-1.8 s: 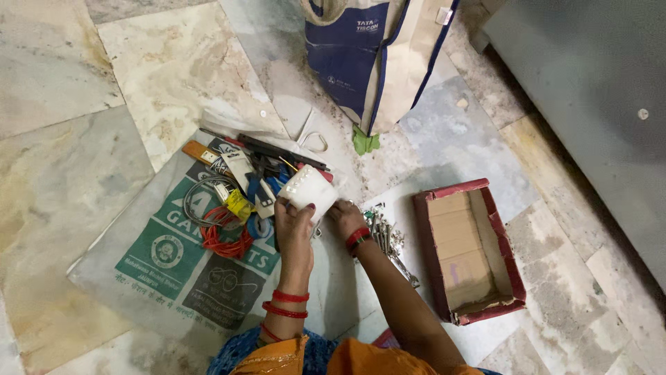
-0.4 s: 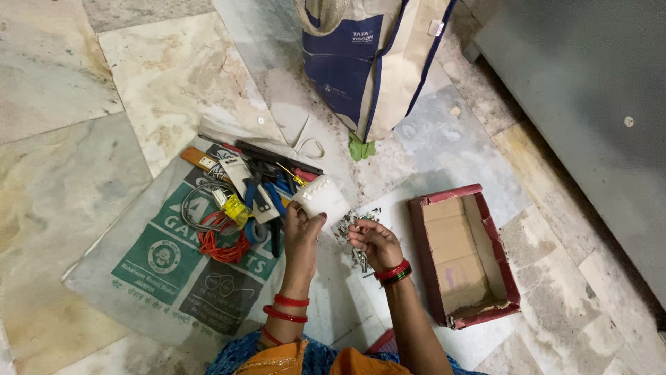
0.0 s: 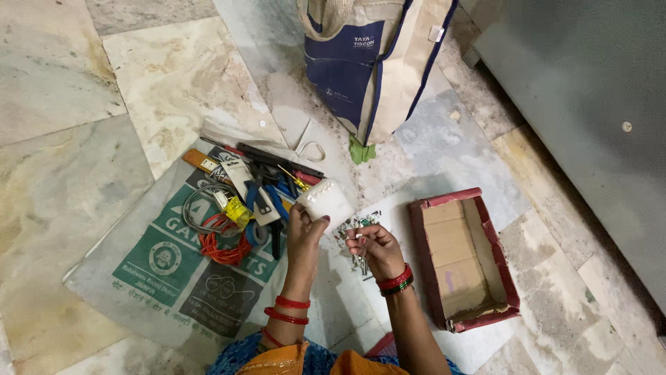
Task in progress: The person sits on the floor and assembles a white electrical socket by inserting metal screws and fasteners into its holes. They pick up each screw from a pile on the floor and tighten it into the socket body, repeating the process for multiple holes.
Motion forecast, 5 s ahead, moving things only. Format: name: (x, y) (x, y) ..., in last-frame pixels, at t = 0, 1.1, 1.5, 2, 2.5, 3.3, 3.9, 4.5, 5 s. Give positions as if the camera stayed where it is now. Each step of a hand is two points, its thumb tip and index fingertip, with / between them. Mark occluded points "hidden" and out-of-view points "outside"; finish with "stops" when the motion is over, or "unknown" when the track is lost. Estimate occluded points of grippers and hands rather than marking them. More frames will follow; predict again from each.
white socket block: (327, 204) (340, 219) (341, 224) (340, 231) (341, 233) (344, 236) (305, 208) stops
small white-headed fastener: (358, 236) (368, 225) (368, 222) (366, 223) (364, 228) (364, 237) hidden hidden hidden
left hand: (326, 219)/(312, 197) (342, 231)/(333, 203) (350, 236)/(339, 210) (348, 239)/(341, 212) (350, 242)/(348, 216) (354, 245)/(351, 220) (304, 216)/(290, 195) (306, 211)/(294, 197) (308, 212)/(295, 196)
right hand: (363, 238)/(361, 233) (374, 228)/(377, 222) (374, 223)/(378, 219) (372, 228)/(374, 221) (373, 233)/(371, 226) (369, 238)/(375, 231) (365, 214)/(367, 209) (357, 232)/(356, 229) (340, 236)/(346, 227)

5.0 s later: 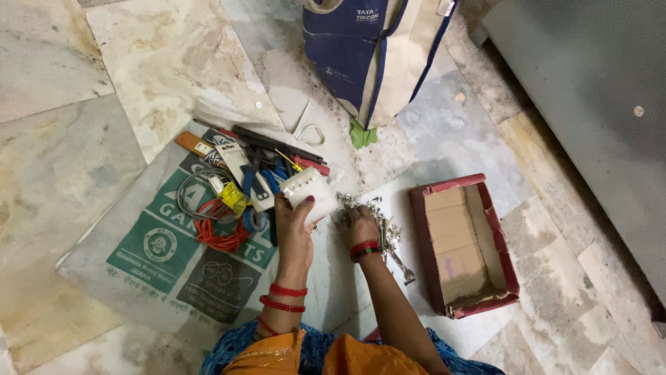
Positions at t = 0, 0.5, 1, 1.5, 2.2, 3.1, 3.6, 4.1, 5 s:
white socket block: (309, 195) (310, 197) (308, 197) (311, 198) (321, 201) (317, 199) (332, 216) (334, 223) (339, 230)
small white-headed fastener: hidden hidden hidden hidden (347, 217) (350, 215) (366, 219) (359, 228) (360, 238)
left hand: (309, 200)/(295, 183) (312, 202)/(298, 183) (309, 202)/(297, 183) (311, 204)/(300, 187) (315, 202)/(317, 190) (312, 203)/(311, 186) (315, 214)/(324, 191) (329, 233)/(338, 202) (345, 246)/(347, 207)
right hand: (341, 223)/(347, 215) (340, 220)/(346, 214) (343, 219)/(343, 213) (335, 212)/(335, 205) (352, 220)/(350, 211) (359, 221)/(356, 210) (377, 221)/(375, 215) (366, 230)/(360, 223) (368, 239)/(362, 233)

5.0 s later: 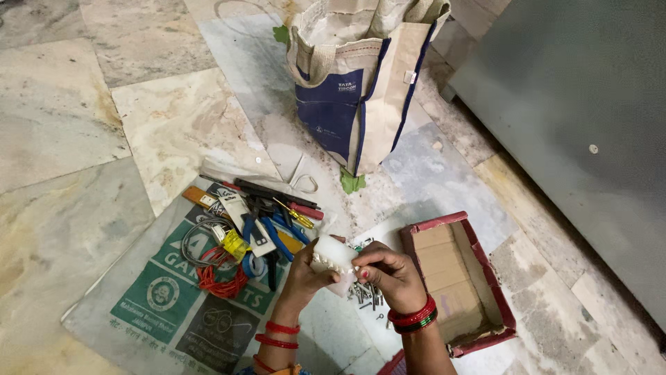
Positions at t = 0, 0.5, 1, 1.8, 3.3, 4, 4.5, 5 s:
white socket block: (335, 264) (337, 269) (303, 240) (306, 240) (286, 244) (294, 244) stops
left hand: (340, 277)/(341, 242) (343, 284)/(347, 248) (292, 242)/(290, 224) (295, 238)/(292, 226) (263, 249)/(277, 226) (273, 248)/(283, 228) (276, 251)/(286, 228) (281, 246)/(288, 225)
right hand: (361, 271)/(356, 265) (361, 270)/(366, 267) (364, 233)/(363, 228) (339, 240)/(335, 236) (350, 259)/(349, 255) (320, 257)/(320, 253) (287, 254)/(280, 243) (351, 247)/(346, 240)

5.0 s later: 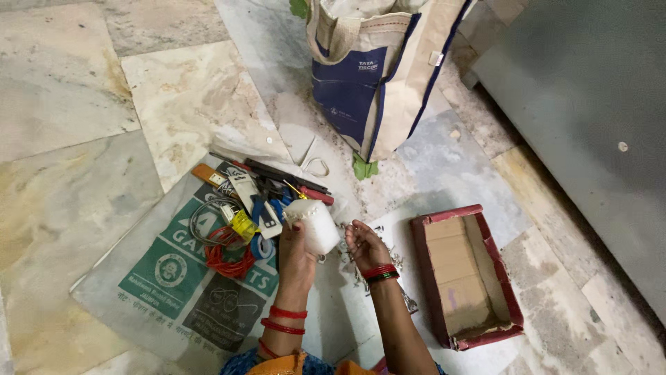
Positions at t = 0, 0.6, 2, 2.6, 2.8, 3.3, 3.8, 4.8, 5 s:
white socket block: (312, 225) (316, 224) (342, 243) (344, 246) (344, 247) (345, 251) (346, 256) (346, 262) (337, 244)
small white-headed fastener: (350, 228) (357, 237) (364, 239) (361, 246) (361, 249) (366, 255) (370, 260) hidden hidden
left hand: (295, 226)/(301, 206) (300, 224)/(305, 207) (328, 241)/(338, 223) (333, 245)/(340, 224) (332, 247)/(341, 224) (331, 253)/(343, 228) (337, 262)/(347, 232) (334, 263)/(354, 242) (319, 236)/(337, 223)
right hand: (361, 232)/(356, 224) (363, 235)/(358, 223) (368, 246)/(380, 232) (363, 253)/(370, 242) (363, 254)/(369, 245) (369, 258)/(373, 253) (374, 263)/(373, 259) (386, 264)/(381, 253) (384, 243)/(378, 239)

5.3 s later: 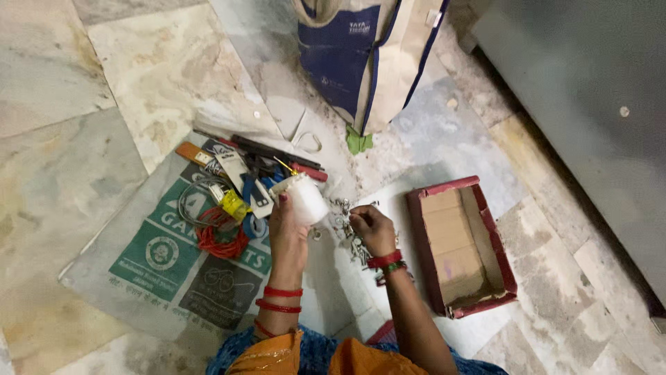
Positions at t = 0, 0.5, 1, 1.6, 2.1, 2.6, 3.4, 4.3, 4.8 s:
white socket block: (303, 199) (302, 201) (305, 203) (319, 218) (327, 217) (332, 220) (337, 222) (344, 227) (344, 228)
small white-headed fastener: hidden hidden hidden hidden (351, 217) (352, 219) (364, 224) (369, 222) (367, 229)
left hand: (284, 198)/(291, 184) (285, 197)/(292, 185) (285, 202)/(293, 184) (292, 210)/(309, 191) (306, 208)/(322, 195) (311, 208)/(327, 197) (322, 215)/(336, 205) (336, 224)/(343, 206) (336, 224)/(341, 206)
right hand: (354, 217)/(354, 213) (334, 242)/(328, 238) (318, 236)/(316, 233) (329, 233)/(332, 228) (356, 223)/(357, 218) (352, 227)/(356, 223) (368, 233)/(374, 231) (375, 229)/(383, 228) (372, 235)/(374, 225)

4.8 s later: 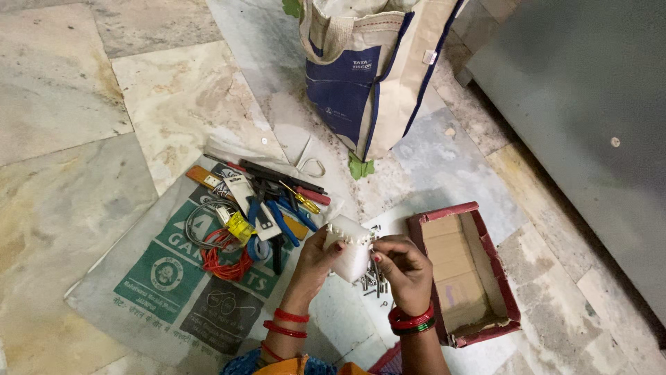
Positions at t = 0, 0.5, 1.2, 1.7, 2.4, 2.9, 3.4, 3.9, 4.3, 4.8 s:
white socket block: (350, 249) (350, 247) (349, 247) (351, 248) (373, 271) (386, 296) stops
small white-headed fastener: (371, 250) (368, 251) (365, 251) (372, 253) (418, 299) (418, 306) stops
left hand: (342, 245)/(347, 227) (338, 244)/(348, 228) (341, 240)/(348, 227) (344, 241)/(350, 228) (370, 264)/(373, 255) (383, 285)/(386, 281) (387, 290)/(388, 285) (389, 292)/(391, 286) (392, 301)/(390, 284) (390, 299)/(390, 286)
right hand: (377, 256)/(379, 246) (369, 258)/(375, 251) (371, 255)/(368, 253) (372, 261)/(377, 252) (423, 305)/(420, 296) (424, 312)/(423, 303) (421, 312)/(420, 304) (420, 314)/(418, 305) (422, 312)/(417, 305) (423, 314)/(422, 309)

